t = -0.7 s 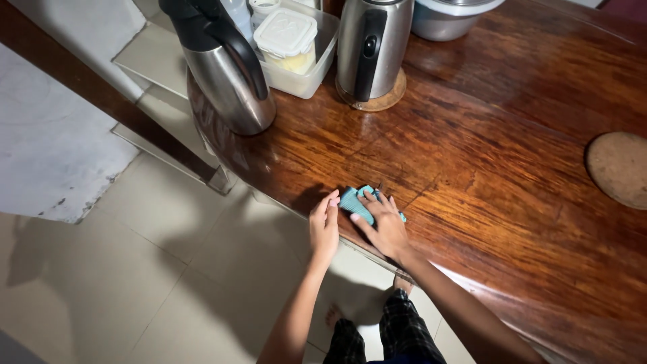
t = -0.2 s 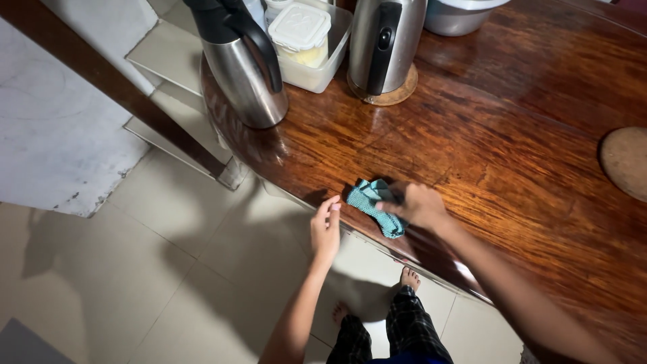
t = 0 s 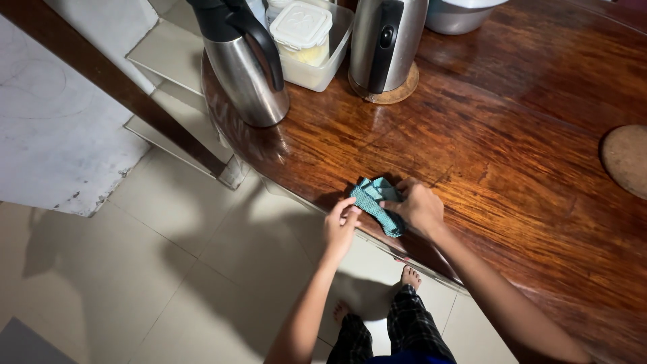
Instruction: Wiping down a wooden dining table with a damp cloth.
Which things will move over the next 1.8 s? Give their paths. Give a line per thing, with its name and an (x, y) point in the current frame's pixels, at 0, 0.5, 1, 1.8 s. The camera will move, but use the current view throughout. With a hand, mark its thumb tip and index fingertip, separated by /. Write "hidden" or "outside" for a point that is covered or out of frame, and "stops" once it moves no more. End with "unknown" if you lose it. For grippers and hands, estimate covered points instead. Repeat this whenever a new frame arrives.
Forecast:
teal cloth: (375, 205) (363, 213) (360, 212) (338, 241)
left hand: (355, 208)/(354, 200) (359, 221)/(339, 219) (369, 225)/(350, 228) (332, 244)/(345, 233)
right hand: (380, 209)/(400, 192) (378, 211)/(375, 198) (372, 240)/(378, 195) (365, 266)/(344, 240)

